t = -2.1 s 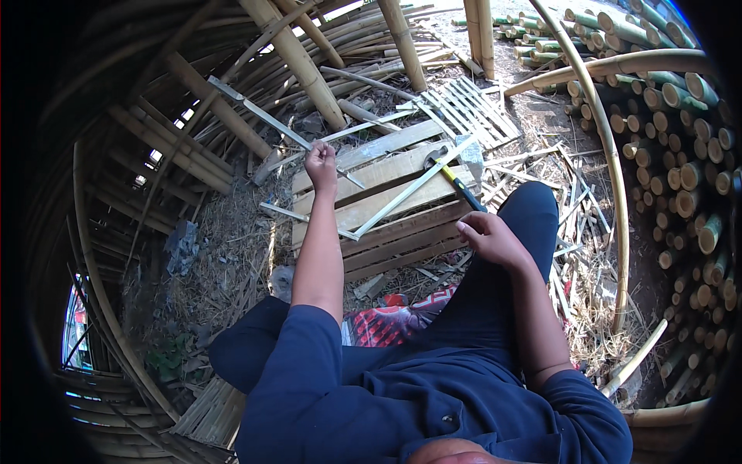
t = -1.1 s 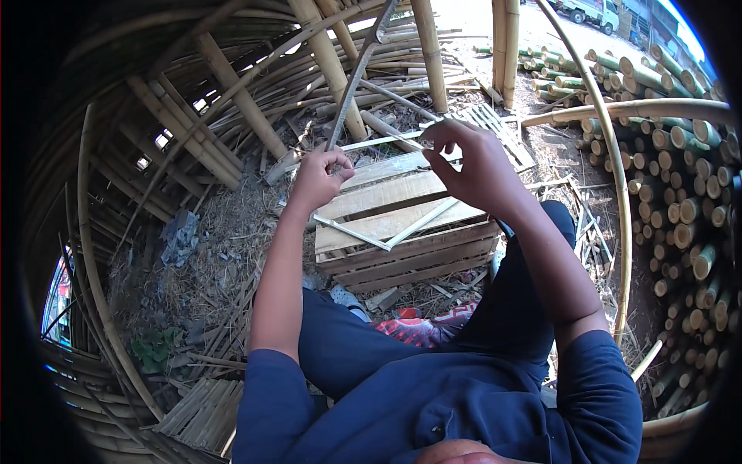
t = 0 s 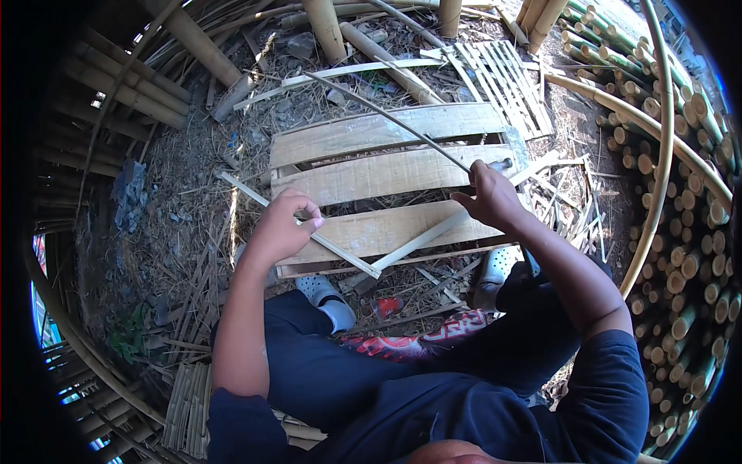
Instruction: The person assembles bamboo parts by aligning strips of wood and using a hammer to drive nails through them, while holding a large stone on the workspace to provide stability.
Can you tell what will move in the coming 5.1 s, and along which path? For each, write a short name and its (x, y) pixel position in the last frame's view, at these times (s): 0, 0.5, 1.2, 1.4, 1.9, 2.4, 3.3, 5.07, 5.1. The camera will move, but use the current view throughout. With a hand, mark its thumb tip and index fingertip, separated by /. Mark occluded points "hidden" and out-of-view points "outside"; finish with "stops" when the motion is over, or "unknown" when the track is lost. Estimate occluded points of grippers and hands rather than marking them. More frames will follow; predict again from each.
single bamboo strip: (417, 135) (409, 201) (403, 158) (403, 138) (387, 170) (387, 180) (383, 192) (353, 236) (354, 235)
L-shaped frame of joined bamboo strips: (412, 246) (421, 249) (403, 197) (402, 189) (398, 194) (395, 194) (394, 206) (359, 227) (360, 226)
left hand: (316, 220)/(312, 215) (338, 260)/(342, 255) (314, 215)/(312, 211) (304, 215)/(301, 211) (285, 200)/(284, 195) (277, 183)/(277, 182) (288, 183)/(291, 184) (292, 175)/(295, 177) (292, 175)/(296, 176)
right hand: (456, 196)/(474, 178) (458, 227)/(458, 210) (456, 183)/(463, 175) (454, 183)/(469, 172) (445, 196)/(459, 186) (457, 195)/(459, 187) (468, 184)/(470, 173) (416, 220)/(419, 215) (415, 218)/(417, 214)

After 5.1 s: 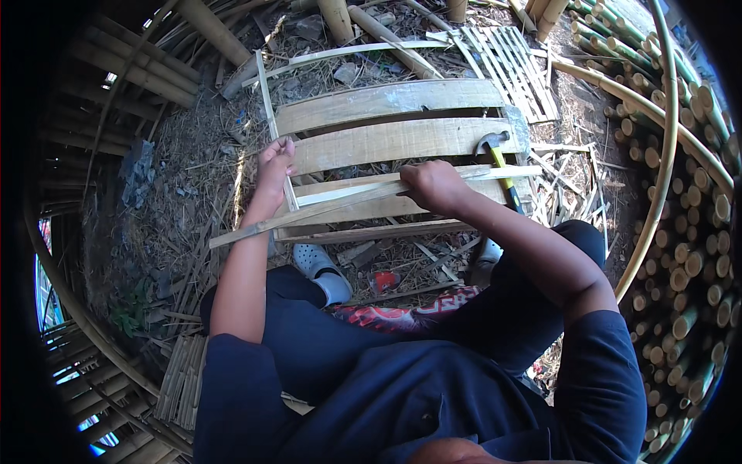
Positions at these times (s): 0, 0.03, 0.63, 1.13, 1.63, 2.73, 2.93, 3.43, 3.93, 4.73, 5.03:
single bamboo strip: (348, 201) (349, 200) (351, 196) (418, 77) (436, 89) (453, 39) (477, 32) (471, 76) (450, 103) (448, 124) (424, 106)
L-shaped frame of joined bamboo strips: (354, 190) (355, 190) (355, 188) (368, 189) (364, 183) (356, 124) (371, 89) (426, 83) (429, 101) (430, 123) (405, 130)
left hand: (292, 141)/(295, 144) (292, 142)/(296, 144) (295, 158)/(294, 157) (297, 163)/(294, 161) (290, 148)/(289, 147) (258, 111)/(261, 106) (276, 97)/(272, 85) (355, 104)/(360, 100) (356, 112)/(361, 110) (368, 122)/(372, 125) (389, 147)/(391, 149)
right hand: (412, 187)/(415, 183) (410, 185)/(413, 182) (404, 184)/(406, 183) (451, 118)/(463, 119) (465, 155)/(484, 147) (474, 154)/(493, 154) (476, 149)/(494, 150) (451, 140)/(464, 140) (429, 162)/(438, 158) (428, 167)/(442, 165) (400, 167)/(417, 164)

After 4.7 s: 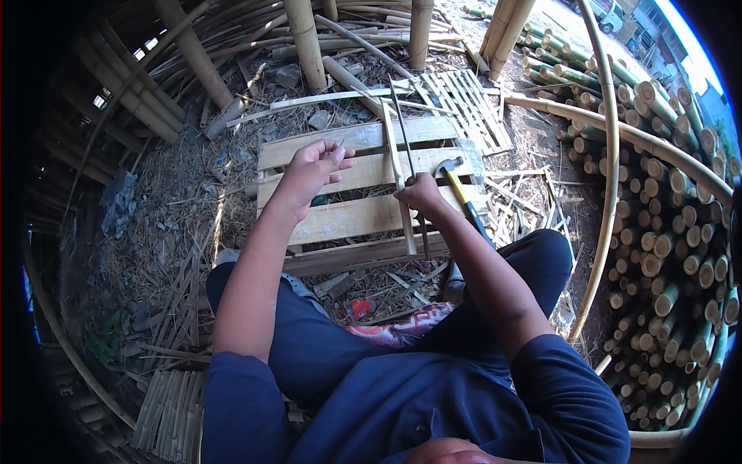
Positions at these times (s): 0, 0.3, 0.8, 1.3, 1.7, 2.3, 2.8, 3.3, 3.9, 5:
single bamboo strip: (409, 157) (388, 140) (365, 143) (456, 128) (462, 144) (480, 119) (503, 131) (549, 64) (468, 54) (465, 98)
L-shaped frame of joined bamboo strips: (394, 157) (373, 161) (341, 170) (337, 176) (335, 177) (342, 139) (377, 113) (406, 144) (436, 184) (407, 208)
left hand: (344, 148)/(347, 152) (361, 172)/(362, 175) (350, 182)/(355, 185) (348, 201)/(349, 204) (346, 206)/(347, 209) (324, 187)/(325, 189) (305, 194)/(308, 194) (284, 212)/(289, 213) (307, 226)/(313, 227) (308, 224)/(310, 224)
right hand: (394, 195)/(406, 193) (370, 193)/(384, 191) (360, 191)/(388, 197) (444, 142)/(424, 148) (432, 159)/(425, 170) (456, 154)/(456, 149) (490, 104)/(488, 120) (514, 63)/(523, 70) (447, 58)/(453, 57) (450, 123)/(454, 121)

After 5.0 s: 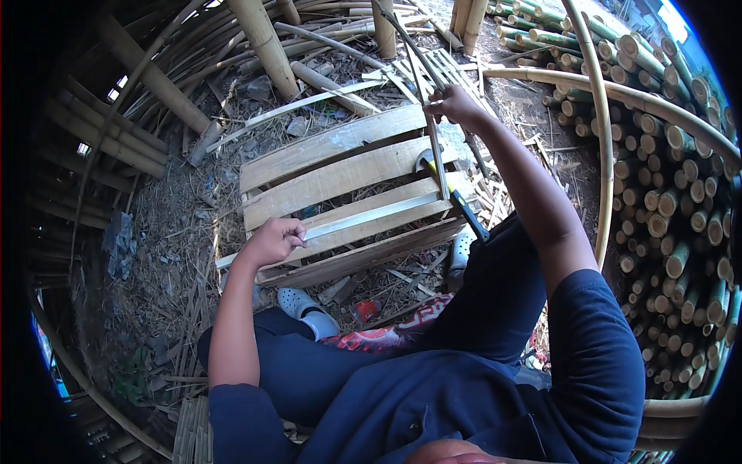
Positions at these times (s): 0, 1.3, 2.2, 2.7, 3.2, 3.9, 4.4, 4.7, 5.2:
single bamboo strip: (436, 81) (423, 97) (423, 103) (409, 117) (359, 178) (275, 202) (256, 207) (259, 209) (269, 207)
L-shaped frame of joined bamboo strips: (388, 210) (371, 196) (373, 181) (383, 200) (361, 213) (361, 213) (376, 201) (407, 175) (392, 130)
left hand: (295, 240)/(297, 240) (285, 217)/(294, 214) (298, 212)/(303, 211) (327, 233)/(329, 229) (333, 220)/(334, 221) (266, 184)/(271, 184) (247, 189)/(251, 189) (252, 193)/(255, 193) (268, 191)/(271, 191)
right hand: (424, 110)/(428, 107) (407, 118)/(419, 119) (410, 119)/(424, 128) (408, 117)/(407, 126) (351, 188)/(364, 177) (383, 203)/(401, 223) (402, 177)/(405, 183) (420, 137)/(422, 143) (387, 101)/(382, 101)

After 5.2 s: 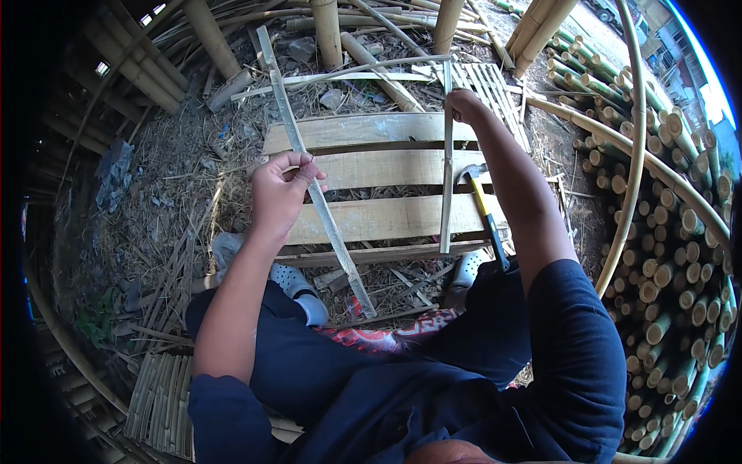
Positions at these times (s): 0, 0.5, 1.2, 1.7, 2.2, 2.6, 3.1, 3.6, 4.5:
single bamboo strip: (311, 180) (320, 171) (338, 165) (326, 147) (325, 173) (329, 181) (334, 176) (328, 182) (333, 197)
L-shaped frame of joined bamboo strips: (449, 133) (445, 136) (440, 136) (446, 158) (450, 160) (454, 151) (449, 136) (428, 132) (436, 130)
left hand: (316, 161)/(317, 163) (328, 167)/(330, 166) (351, 158)/(348, 157) (332, 129)/(329, 129) (310, 159)/(312, 160) (317, 167)/(318, 168) (318, 163)/(319, 164) (309, 168)/(312, 168) (321, 186)/(319, 189)
right hand: (446, 100)/(441, 100) (440, 115)/(441, 114) (425, 160)/(434, 128) (446, 214)/(454, 178) (447, 207)/(449, 173) (446, 180)/(445, 177) (437, 156)/(438, 165) (426, 156)/(426, 160) (439, 152)/(439, 152)

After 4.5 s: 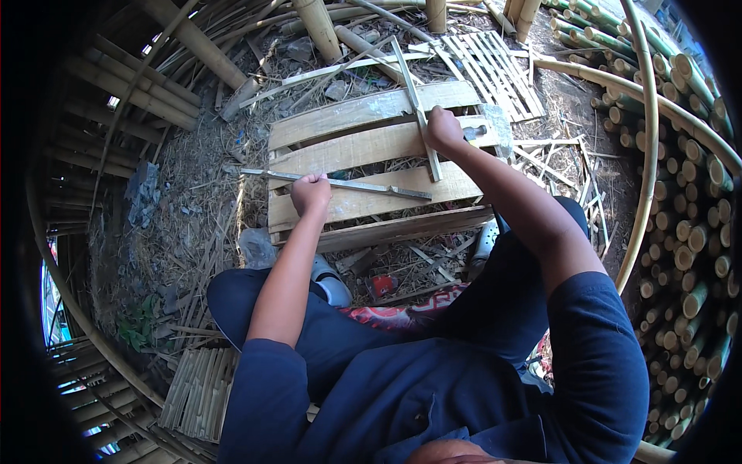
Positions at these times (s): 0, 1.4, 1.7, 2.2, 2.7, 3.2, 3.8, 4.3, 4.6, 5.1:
single bamboo strip: (336, 183) (326, 207) (331, 211) (334, 212) (335, 204) (340, 186) (339, 185) (341, 179) stops
left hand: (323, 175)/(323, 178) (332, 215)/(336, 211) (333, 213)/(337, 213) (338, 220)/(344, 219) (349, 204)/(355, 202) (356, 180)/(359, 179) (353, 180)/(357, 177) (361, 173)/(363, 172) (366, 171)/(366, 171) (367, 169)/(365, 169)
right hand: (432, 125)/(433, 125) (428, 166)/(438, 141) (432, 165)/(438, 141) (429, 166)/(440, 144) (432, 165)/(438, 142) (433, 159)/(426, 143) (446, 190)/(428, 147) (443, 185)/(425, 143) (442, 181)/(426, 139) (438, 176)/(425, 134)

